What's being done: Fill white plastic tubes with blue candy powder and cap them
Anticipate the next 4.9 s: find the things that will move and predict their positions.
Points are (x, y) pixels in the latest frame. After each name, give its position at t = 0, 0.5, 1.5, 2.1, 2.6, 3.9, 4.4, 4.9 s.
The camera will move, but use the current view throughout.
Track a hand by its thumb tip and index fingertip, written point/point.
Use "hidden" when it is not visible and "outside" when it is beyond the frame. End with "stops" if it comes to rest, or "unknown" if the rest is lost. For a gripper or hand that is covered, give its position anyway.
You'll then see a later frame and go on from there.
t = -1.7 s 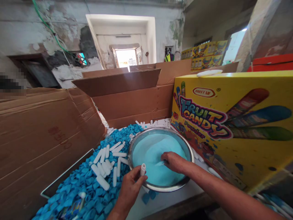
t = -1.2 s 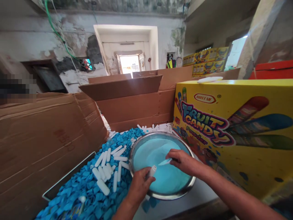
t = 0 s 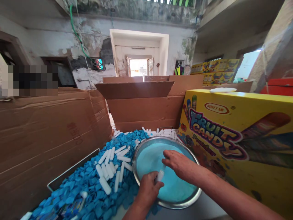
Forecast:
white plastic tube: (159, 177) (160, 177) (130, 175) (95, 201) (101, 202) (106, 211) (110, 216) outside
small white scoop: (164, 167) (164, 168) (171, 187) stops
left hand: (161, 183)/(162, 185) (161, 184)/(161, 186) (136, 181)/(136, 178) (102, 203)/(102, 199) (108, 204)/(107, 199) (114, 215)/(114, 208) outside/(117, 214) outside

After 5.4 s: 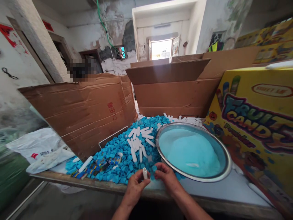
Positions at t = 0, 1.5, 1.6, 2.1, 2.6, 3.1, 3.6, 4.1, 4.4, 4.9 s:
white plastic tube: (145, 174) (154, 181) (155, 181) (161, 188) (157, 188) (145, 186) (137, 174) (130, 176) (129, 178) (141, 182)
blue plastic cap: (154, 169) (161, 177) (162, 178) (166, 185) (162, 185) (150, 181) (139, 167) (131, 167) (131, 169) (146, 177)
left hand: (150, 181)/(150, 176) (155, 185)/(157, 185) (155, 186)/(157, 186) (156, 190)/(159, 187) (153, 191)/(157, 188) (145, 188)/(147, 188) (143, 174)/(144, 175) (136, 175)/(136, 176) (135, 176)/(135, 177) (144, 187)/(146, 186)
right hand: (154, 172)/(155, 168) (161, 176)/(163, 177) (161, 178)/(163, 179) (166, 186)/(167, 189) (162, 187)/(164, 191) (156, 188)/(153, 186) (162, 175)/(158, 180) (151, 170)/(150, 169) (145, 168)/(143, 168) (150, 169)/(154, 173)

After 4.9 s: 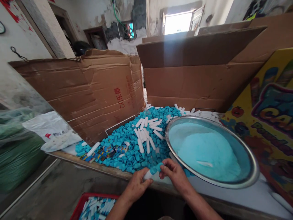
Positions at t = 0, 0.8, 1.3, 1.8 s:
white plastic tube: (148, 175) (157, 192) hidden hidden
blue plastic cap: (153, 170) (161, 189) hidden hidden
blue plastic cap: (159, 167) (164, 187) hidden hidden
left hand: (151, 181)/(153, 180) (162, 200)/(162, 197) outside (139, 150)/(146, 148)
right hand: (160, 164)/(162, 169) (160, 190)/(166, 197) unknown

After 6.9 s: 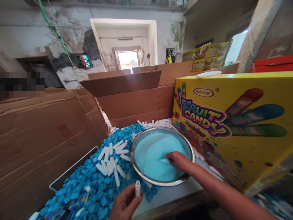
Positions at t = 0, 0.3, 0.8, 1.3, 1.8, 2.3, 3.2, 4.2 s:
white plastic tube: (138, 189) (149, 166) (157, 167) (159, 165) (157, 166) (157, 166) (144, 160) (136, 203)
small white scoop: (165, 160) (167, 161) (168, 161) (162, 158) (161, 157) (160, 158) (164, 169) (164, 169)
left hand: (142, 193)/(144, 184) (150, 171)/(152, 164) (158, 172)/(160, 171) (159, 171)/(161, 170) (157, 171)/(160, 171) (157, 172)/(158, 172) (148, 165)/(148, 160) (140, 212)/(144, 203)
right hand: (172, 163)/(167, 165) (174, 162)/(168, 162) (175, 161)/(169, 161) (171, 154)/(165, 158) (168, 153)/(163, 158) (166, 154)/(162, 158) (162, 196)/(161, 203) (148, 199)/(145, 200)

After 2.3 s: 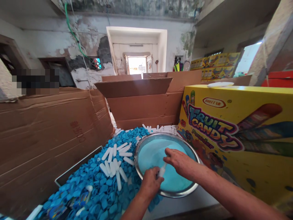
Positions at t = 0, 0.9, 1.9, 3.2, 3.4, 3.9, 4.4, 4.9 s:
white plastic tube: (161, 173) (148, 165) (138, 209) (128, 209) (125, 210) (120, 210) (125, 211) (126, 212)
small white scoop: (165, 164) (168, 177) stops
blue plastic cap: hidden hidden hidden hidden hidden hidden (134, 200) (138, 207)
left hand: (161, 179)/(162, 179) (153, 171)/(152, 165) (142, 219)/(146, 210) (130, 218)/(133, 207) (129, 218)/(131, 208) (123, 218)/(126, 208) (128, 219)/(131, 209) (128, 219)/(131, 210)
right hand: (172, 161)/(167, 165) (165, 206)/(164, 213) (149, 207)/(146, 207) (149, 206)/(147, 205) (148, 208)/(147, 211) (140, 199)/(134, 200) (136, 200)/(131, 200) (138, 207)/(141, 209)

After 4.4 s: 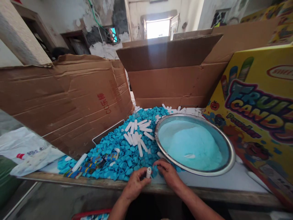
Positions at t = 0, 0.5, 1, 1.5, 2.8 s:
white plastic tube: (148, 173) (149, 174) (153, 178) (157, 180) (142, 168)
blue plastic cap: (155, 167) (160, 173) (161, 175) (164, 178) (146, 163)
left hand: (152, 180)/(154, 173) (151, 179)/(153, 174) (153, 184)/(157, 180) (158, 185)/(159, 183) (148, 170)/(148, 171)
right hand: (157, 167)/(153, 167) (161, 173)/(163, 176) (160, 175)/(163, 176) (163, 176)/(166, 177) (171, 176)/(166, 176)

